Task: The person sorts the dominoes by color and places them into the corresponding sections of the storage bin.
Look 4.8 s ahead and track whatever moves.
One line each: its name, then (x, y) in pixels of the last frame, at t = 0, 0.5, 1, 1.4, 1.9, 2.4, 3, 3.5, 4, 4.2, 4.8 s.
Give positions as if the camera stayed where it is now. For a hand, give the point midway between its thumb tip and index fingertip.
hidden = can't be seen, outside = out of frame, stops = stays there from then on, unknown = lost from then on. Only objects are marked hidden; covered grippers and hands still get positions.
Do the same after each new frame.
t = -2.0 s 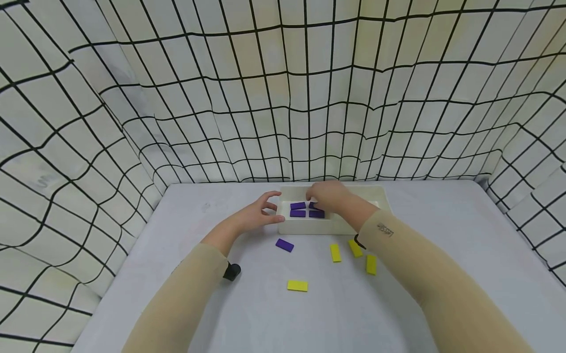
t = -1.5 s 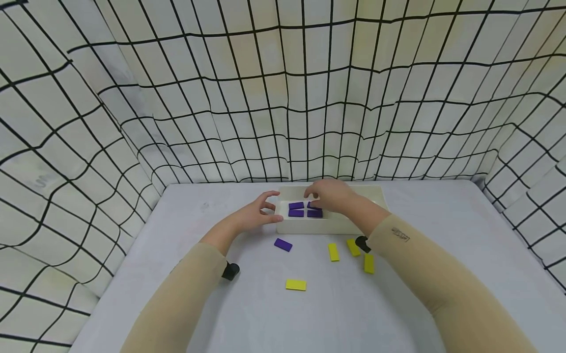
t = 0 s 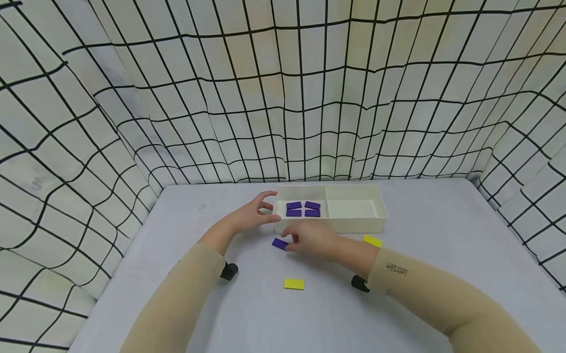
purple domino: (280, 244) (280, 243) (280, 246) (288, 237) (292, 209) stops
right hand: (273, 244) (268, 245) (268, 247) (276, 238) (282, 210) (281, 210) (283, 210) (283, 208) (283, 202) (285, 199) (307, 204)

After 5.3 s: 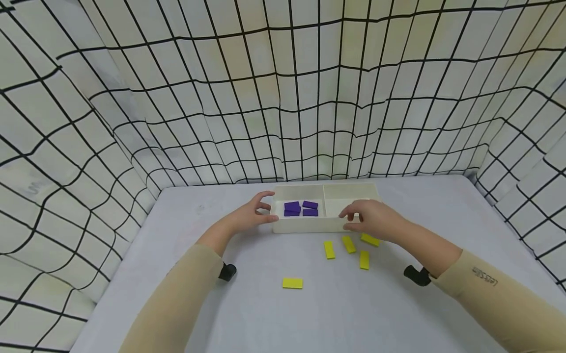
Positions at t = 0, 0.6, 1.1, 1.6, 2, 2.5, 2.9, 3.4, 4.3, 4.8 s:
yellow domino: (371, 240) (369, 238) (371, 240) (371, 240) (372, 238) (371, 234) (366, 222) (356, 205) (341, 204) (337, 204)
right hand: (331, 224) (358, 241) (355, 244) (359, 244) (361, 241) (360, 238) (357, 225) (346, 209) (331, 205) (327, 206)

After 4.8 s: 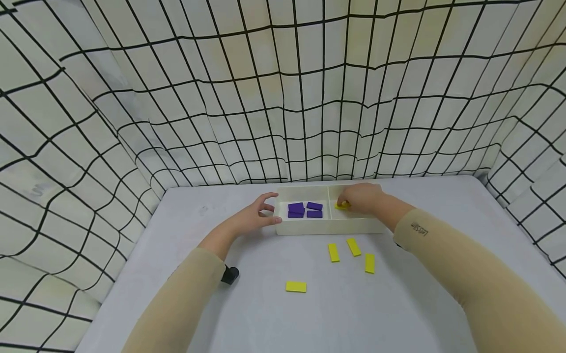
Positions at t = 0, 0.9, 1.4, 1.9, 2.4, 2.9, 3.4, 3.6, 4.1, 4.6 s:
yellow domino: (370, 263) (370, 263) (370, 263) (370, 263) (370, 263) (370, 265) (370, 266) (370, 266) (371, 256) (371, 229)
right hand: (332, 207) (337, 205) (346, 212) (357, 223) (361, 253) (358, 266) (358, 269) (357, 269) (358, 257) (359, 232)

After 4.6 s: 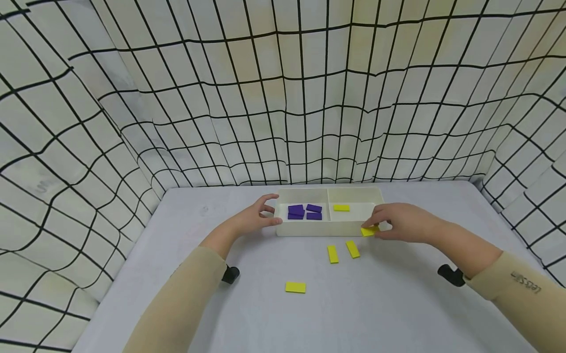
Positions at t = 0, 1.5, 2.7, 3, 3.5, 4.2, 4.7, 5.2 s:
yellow domino: (370, 230) (358, 208) stops
right hand: (358, 234) (347, 210) (344, 205) (344, 205) (347, 217) (342, 248) (343, 248) (343, 257)

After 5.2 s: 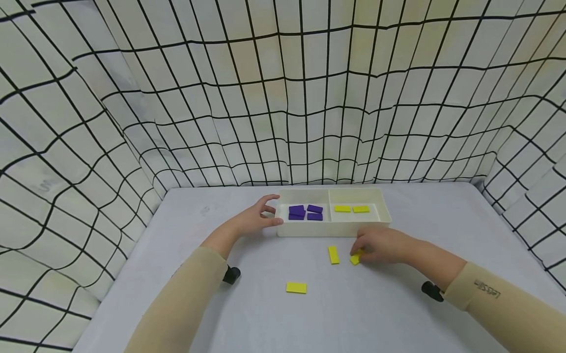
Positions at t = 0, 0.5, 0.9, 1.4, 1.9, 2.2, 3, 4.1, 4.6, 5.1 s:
yellow domino: (356, 257) (358, 260) (357, 260) (358, 246) (353, 212) (345, 212) (342, 219) stops
right hand: (344, 258) (344, 261) (344, 262) (344, 248) (340, 215) (333, 214) (331, 217) (341, 211) (348, 229) (335, 248)

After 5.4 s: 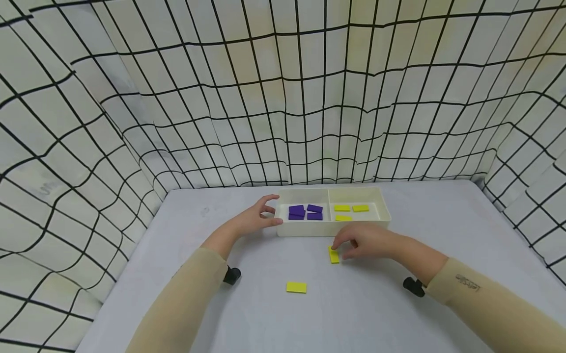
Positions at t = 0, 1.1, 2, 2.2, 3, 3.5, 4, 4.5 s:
yellow domino: (334, 255) (338, 260) (348, 229) (351, 218) (357, 214) stops
right hand: (326, 254) (325, 261) (336, 231) (340, 220) (346, 215) (345, 215) (344, 213) (339, 210)

